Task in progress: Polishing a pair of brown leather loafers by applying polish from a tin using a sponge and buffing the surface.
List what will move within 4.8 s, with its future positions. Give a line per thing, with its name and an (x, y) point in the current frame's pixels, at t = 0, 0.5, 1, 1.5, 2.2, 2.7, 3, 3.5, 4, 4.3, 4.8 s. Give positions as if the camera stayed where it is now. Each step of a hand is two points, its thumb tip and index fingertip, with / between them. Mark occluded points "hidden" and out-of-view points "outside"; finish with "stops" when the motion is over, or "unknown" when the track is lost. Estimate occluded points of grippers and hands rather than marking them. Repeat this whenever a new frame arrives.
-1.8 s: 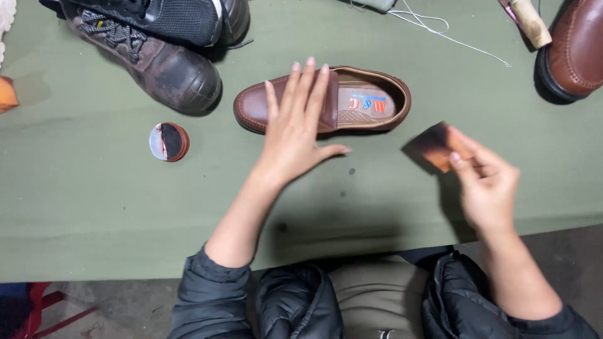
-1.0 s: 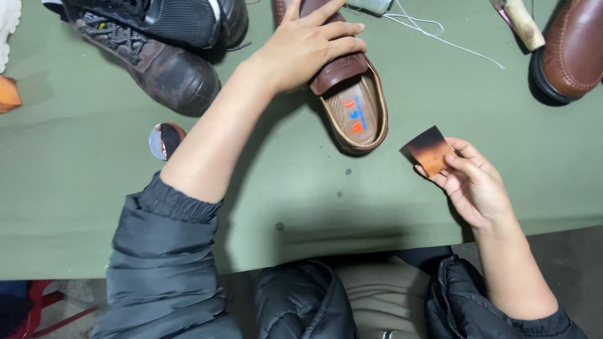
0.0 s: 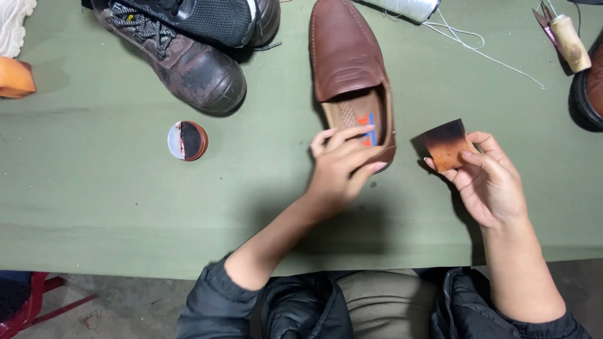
brown leather loafer: (352, 83) (386, 109) (388, 109) (386, 116) (390, 118) (388, 117) (387, 116) (388, 113) (386, 115) (385, 117) (381, 114)
orange sponge stained with dark polish: (448, 145) (438, 126) (393, 133) (385, 156) (371, 159) (373, 149) (361, 158) (391, 134) (376, 151) (359, 180) (381, 149)
left hand: (381, 161)/(384, 155) (332, 180)/(336, 173) (331, 184)/(337, 177) (333, 186)/(339, 179) (334, 187)/(338, 176) (334, 188)/(338, 178) (334, 187)/(337, 177) (334, 188)/(336, 177) (317, 166)/(331, 176) (312, 158)/(329, 176) (313, 158)/(323, 173)
right hand: (463, 154)/(468, 142) (446, 139)/(467, 128) (381, 153)/(397, 149) (380, 163)/(384, 146) (375, 171)/(363, 160) (385, 159)/(375, 146) (367, 173)/(354, 161) (397, 149)/(388, 139) (390, 156)/(385, 144) (368, 192)/(358, 182) (392, 149)/(392, 155)

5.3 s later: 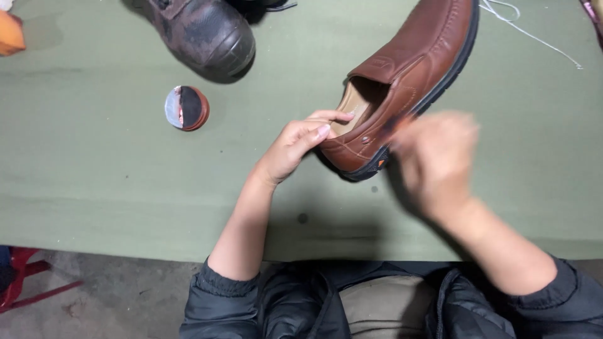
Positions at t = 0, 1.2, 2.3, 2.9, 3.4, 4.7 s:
brown leather loafer: (405, 77) (420, 97) (441, 81) (418, 83) (419, 87) (414, 91)
orange sponge stained with dark polish: (399, 129) (474, 157) (504, 168) (458, 107) (367, 135) (341, 142)
left hand: (326, 129)/(344, 147) (368, 192)/(366, 170) (354, 130)/(381, 114) (308, 125)/(333, 89) (324, 116)/(345, 99) (332, 123)/(346, 99)
right hand: (407, 138)/(396, 143) (491, 166)/(487, 169) (532, 165)/(521, 158) (445, 119)/(451, 96) (367, 147)/(367, 138) (335, 153)/(331, 151)

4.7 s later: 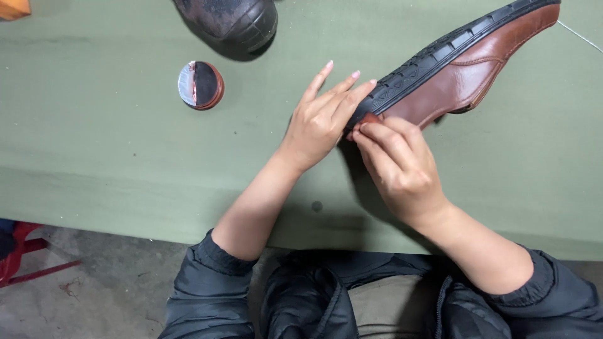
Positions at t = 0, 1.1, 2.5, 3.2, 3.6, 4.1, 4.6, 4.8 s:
orange sponge stained with dark polish: (367, 124) (414, 145) (402, 163) (417, 167) (419, 122) (405, 115) (407, 128) (401, 106)
left hand: (357, 104)/(374, 80) (350, 99)/(386, 91) (344, 105)/(381, 90) (331, 105)/(380, 87) (331, 106)/(381, 87) (329, 112)/(378, 88) (338, 104)/(381, 87) (342, 103)/(382, 86)
right hand: (360, 136)/(356, 133) (441, 125)/(442, 125) (418, 173)/(417, 166) (433, 179)/(432, 173) (416, 132)/(425, 112) (400, 135)/(401, 119) (403, 149)/(401, 130) (392, 126)/(394, 108)

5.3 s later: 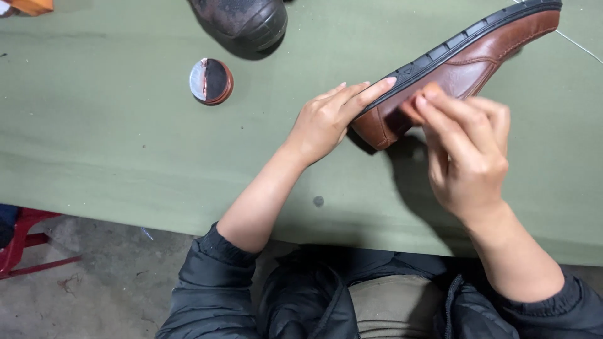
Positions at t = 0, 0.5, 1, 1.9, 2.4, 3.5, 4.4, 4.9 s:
orange sponge stained with dark polish: (421, 103) (415, 124) (403, 124) (398, 111) (415, 98) (400, 117) (415, 110) (408, 95)
right hand: (428, 112)/(421, 99) (426, 149)/(410, 131) (409, 149)/(388, 137) (400, 135)/(384, 124) (412, 109)/(409, 96) (406, 137)/(389, 119) (412, 125)/(407, 108) (401, 113)/(394, 95)

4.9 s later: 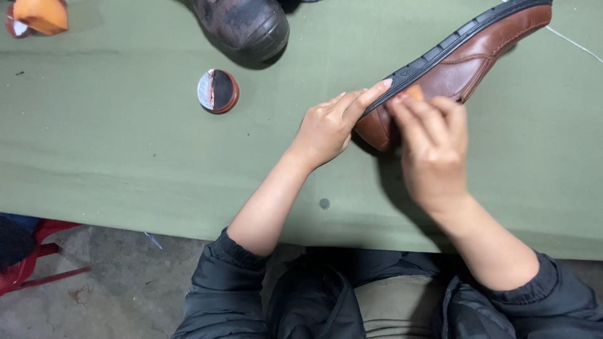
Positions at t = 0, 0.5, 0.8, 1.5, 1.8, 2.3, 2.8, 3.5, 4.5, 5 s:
brown leather loafer: (450, 73) (450, 71) (443, 64) (494, 45) (505, 16) outside (497, 2) (476, 11) (465, 21) (461, 24)
orange sponge stained with dark polish: (407, 98) (399, 110) (508, 122) outside outside (597, 34) outside (505, 18) (531, 7) (537, 11)
left hand: (340, 115)/(383, 87) (352, 106)/(389, 80) (337, 130)/(379, 86) (458, 124)/(471, 48) (480, 94)/outside outside outside outside outside outside
right hand: (401, 115)/(393, 98) (398, 129)/(385, 119) (522, 128)/(520, 108) outside outside (597, 65)/outside (543, 34)/(543, 6) (464, 77)/(482, 40) (511, 23)/(511, 25) outside/(525, 15)

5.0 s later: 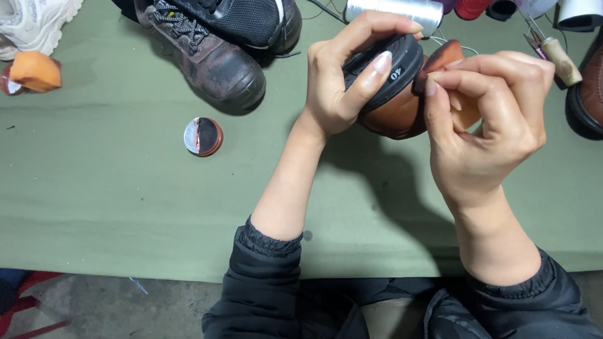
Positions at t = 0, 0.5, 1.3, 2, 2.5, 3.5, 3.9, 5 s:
brown leather loafer: (391, 87) (392, 84) (397, 80) (395, 68) (393, 65) (382, 74) (392, 63) (364, 56)
orange sponge stained with dark polish: (447, 75) (442, 82) (441, 75) (410, 79) (415, 76) (420, 74) (387, 111) (393, 76)
left hand: (387, 59)/(410, 33) (386, 54)/(412, 30) (381, 45)/(409, 27) (374, 39)/(400, 18) (368, 29)/(396, 9) (363, 32)/(395, 17) (362, 28)/(390, 8) (326, 18)/(361, 0)
right hand: (439, 66)/(438, 78) (433, 81)/(436, 86) (428, 78)/(424, 73) (390, 100)/(388, 94) (413, 95)/(396, 92) (413, 77)/(409, 76) (369, 118)/(377, 132) (388, 99)/(380, 98)

